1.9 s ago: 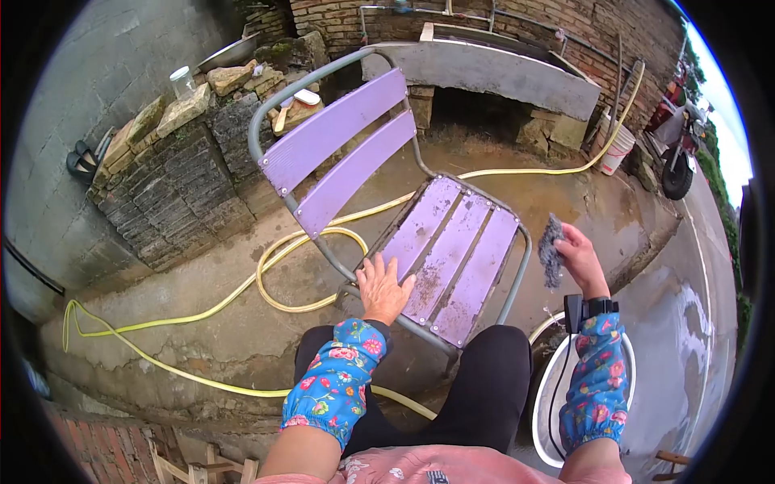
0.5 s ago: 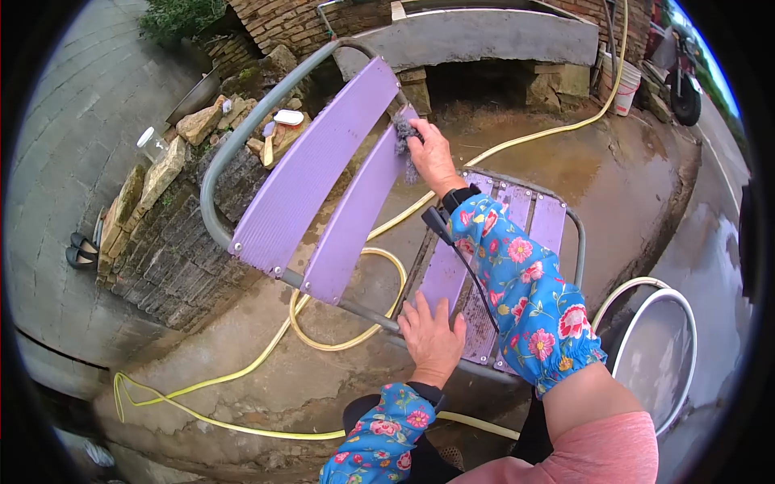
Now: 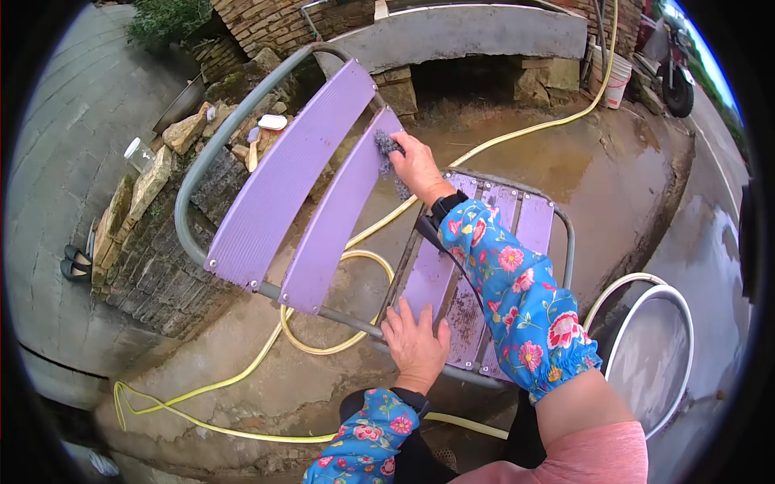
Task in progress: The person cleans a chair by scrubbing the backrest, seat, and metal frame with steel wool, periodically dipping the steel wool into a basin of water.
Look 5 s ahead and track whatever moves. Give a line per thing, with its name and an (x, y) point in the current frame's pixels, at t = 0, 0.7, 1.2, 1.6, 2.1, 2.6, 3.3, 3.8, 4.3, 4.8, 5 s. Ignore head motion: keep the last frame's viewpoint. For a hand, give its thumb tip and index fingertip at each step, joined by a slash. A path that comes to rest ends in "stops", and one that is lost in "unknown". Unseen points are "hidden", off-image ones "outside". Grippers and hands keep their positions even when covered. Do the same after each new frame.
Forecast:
grey steel wool scrubber: (387, 148) (435, 226) (443, 187) (438, 229) (442, 184) (444, 180) (642, 364) (595, 310) (467, 299) (461, 316) (488, 179)
purple slatted chair with metal frame: (430, 252) (429, 282) (424, 270) (419, 280) (414, 272) (420, 278) (467, 263) (443, 265) (429, 269) stops
left hand: (442, 324)/(426, 305) (432, 323)/(408, 301) (429, 324)/(401, 299) (425, 323)/(399, 297) (426, 323)/(401, 299) (425, 323)/(399, 298) (431, 321)/(413, 298) (429, 321)/(410, 299) (428, 321)/(414, 304) stops
right hand: (394, 153)/(391, 138) (445, 225)/(440, 221) (454, 198)/(450, 194) (448, 229)/(442, 222) (448, 183)/(445, 180) (447, 178)/(444, 176) (647, 355)/(648, 351) (594, 309)/(586, 293) (479, 300)/(472, 292) (477, 311)/(467, 304) (498, 180)/(496, 173)

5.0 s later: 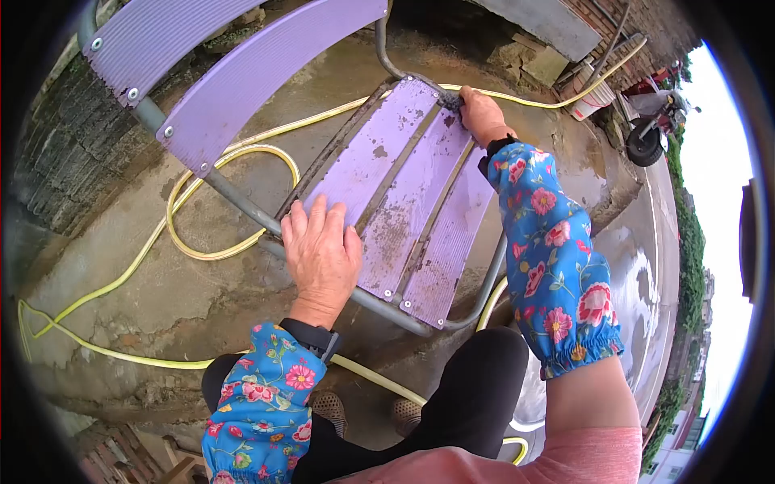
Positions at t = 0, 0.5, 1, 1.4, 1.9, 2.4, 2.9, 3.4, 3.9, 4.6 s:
grey steel wool scrubber: (452, 102) (459, 111) (449, 117) (405, 86) (391, 87) (389, 90) (345, 158) (332, 191) (318, 228) (367, 176)
purple slatted chair with metal frame: (369, 157) (370, 159) (359, 162) (348, 162) (345, 159) (346, 156) (349, 130) (348, 160) (359, 161) (332, 141)
left hand: (349, 229)/(339, 204) (345, 229)/(339, 207) (341, 230)/(333, 205) (336, 228)/(324, 194) (339, 234)/(328, 196) (337, 231)/(329, 193) (339, 229)/(328, 188) (317, 216)/(288, 181) (280, 241)/(289, 244) (242, 187)/(253, 195)
right hand: (463, 106)/(463, 99) (467, 114)/(466, 107) (454, 124)/(458, 112) (408, 89)/(407, 83) (400, 89)/(396, 81) (398, 96)/(393, 88) (360, 163)/(351, 152) (339, 225)/(325, 213) (338, 224)/(322, 210) (383, 182)/(374, 171)

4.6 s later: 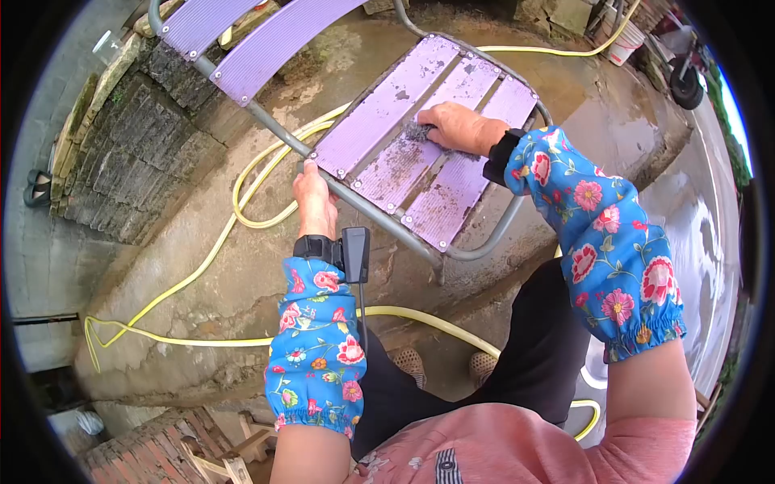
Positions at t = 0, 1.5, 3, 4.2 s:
grey steel wool scrubber: (418, 131) (298, 150) (251, 97) (397, 241)
purple slatted chair with metal frame: (381, 106) (375, 93) (372, 80) (365, 110)
left hand: (308, 158)/(319, 164) (405, 224)/(405, 218) (403, 221)/(408, 226) (359, 230)/(398, 215)
right hand: (433, 134)/(423, 126) (302, 156)/(307, 145) (246, 103)/(257, 87) (413, 237)/(403, 225)

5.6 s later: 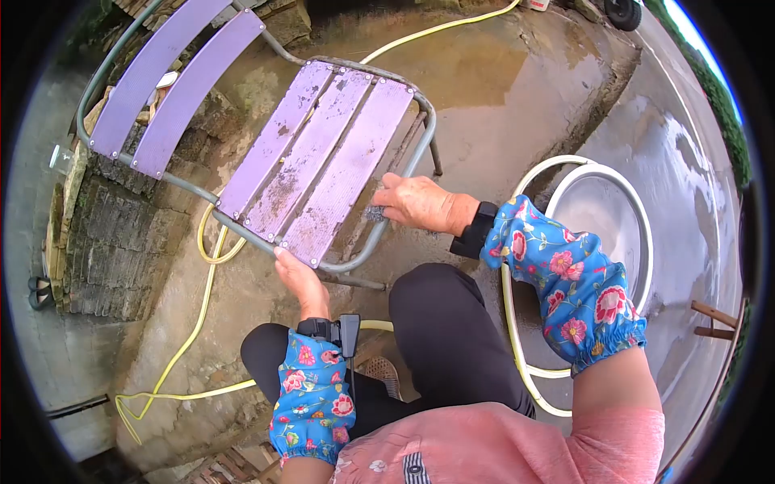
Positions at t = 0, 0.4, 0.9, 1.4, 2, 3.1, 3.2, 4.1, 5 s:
grey steel wool scrubber: (375, 213) (371, 218) (366, 227) (416, 128) (535, 183) (479, 164) (481, 150) (491, 157) (447, 185)
purple slatted chair with metal frame: (276, 139) (274, 135) (271, 138) (272, 141) (324, 124) (325, 128) (325, 128) (326, 129) (317, 137)
left hand: (274, 246)/(287, 244) (273, 249)/(288, 248) (275, 246)/(292, 246) (294, 237)/(294, 239) (304, 232)/(300, 223) (293, 235)/(277, 238) (292, 236)/(275, 238) (311, 227)/(303, 226) (353, 230)/(324, 222)
right hand: (393, 194)/(384, 186) (383, 220)/(379, 207) (379, 232)/(373, 217) (423, 134)/(422, 123) (535, 178)/(537, 170) (484, 172)/(486, 158) (484, 156)/(487, 142) (490, 155)/(495, 145) (449, 189)/(456, 177)

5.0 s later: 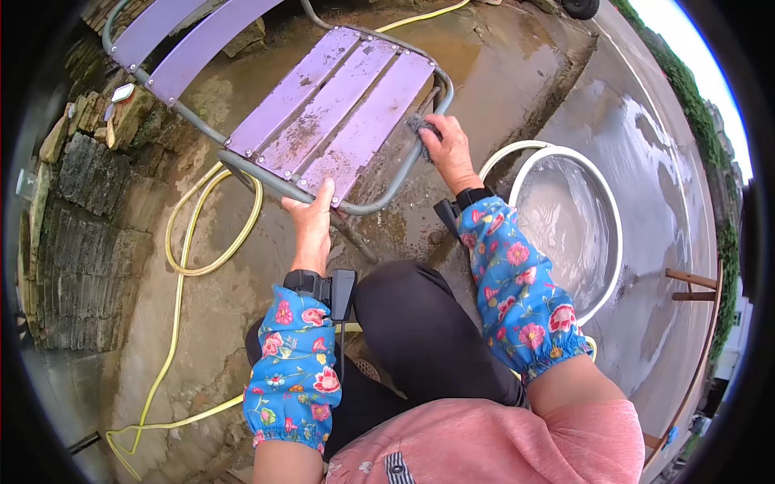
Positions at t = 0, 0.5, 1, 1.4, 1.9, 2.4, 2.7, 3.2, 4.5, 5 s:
grey steel wool scrubber: (420, 128) (448, 123) (458, 111) (456, 119) (381, 193) (363, 201) (350, 203) (418, 198) hidden (364, 231)
purple slatted chair with metal frame: (291, 92) (300, 86) (310, 80) (314, 76) (304, 83) (293, 91) (290, 94) (293, 96) (292, 92) (294, 99)
left hand: (331, 179)/(298, 184) (329, 187)/(296, 180) (330, 186)/(303, 178) (330, 183)/(303, 175) (323, 181)/(301, 178) (329, 180)/(314, 181) (326, 179)/(314, 184) (327, 180)/(326, 187) (314, 189)/(331, 187) (329, 192)/(329, 190)
right hand: (423, 132)/(428, 120) (449, 113)/(444, 115) (461, 92)/(456, 97) (454, 105)/(448, 108) (395, 206)/(393, 186) (384, 210)/(378, 193) (369, 213)/(357, 192) (434, 208)/(426, 189) (333, 212)/(327, 201) (365, 228)/(372, 217)

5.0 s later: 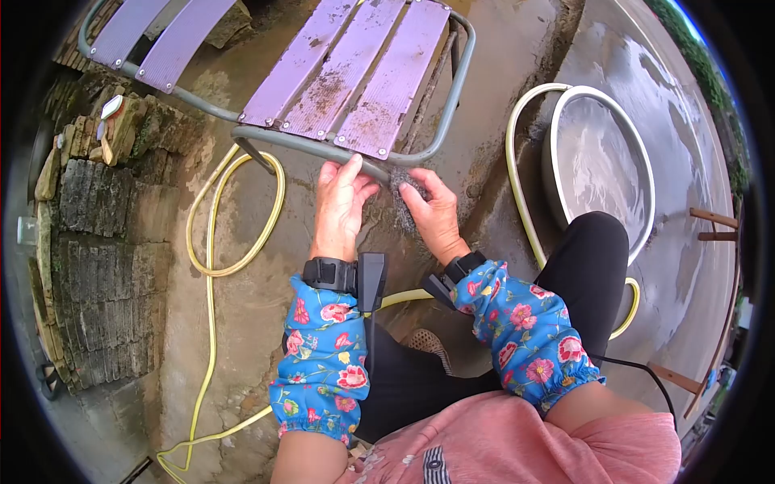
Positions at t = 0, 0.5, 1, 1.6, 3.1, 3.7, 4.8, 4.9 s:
grey steel wool scrubber: (402, 194) (390, 195) (392, 185) (387, 202) (419, 200) (458, 119) (375, 164) (383, 155)
left hand: (356, 155)/(355, 153) (356, 158)/(356, 157) (354, 157)/(355, 160) (350, 157)/(352, 163) (345, 160)/(343, 163) (329, 149)/(336, 155) (323, 145)/(320, 155) (325, 146)/(322, 153)
right hand: (403, 189)/(408, 177) (385, 171)/(386, 165) (389, 160)/(383, 156) (382, 173)/(378, 170) (415, 197)/(422, 188) (460, 108)/(465, 104) (379, 165)/(380, 154) (383, 149)/(388, 140)

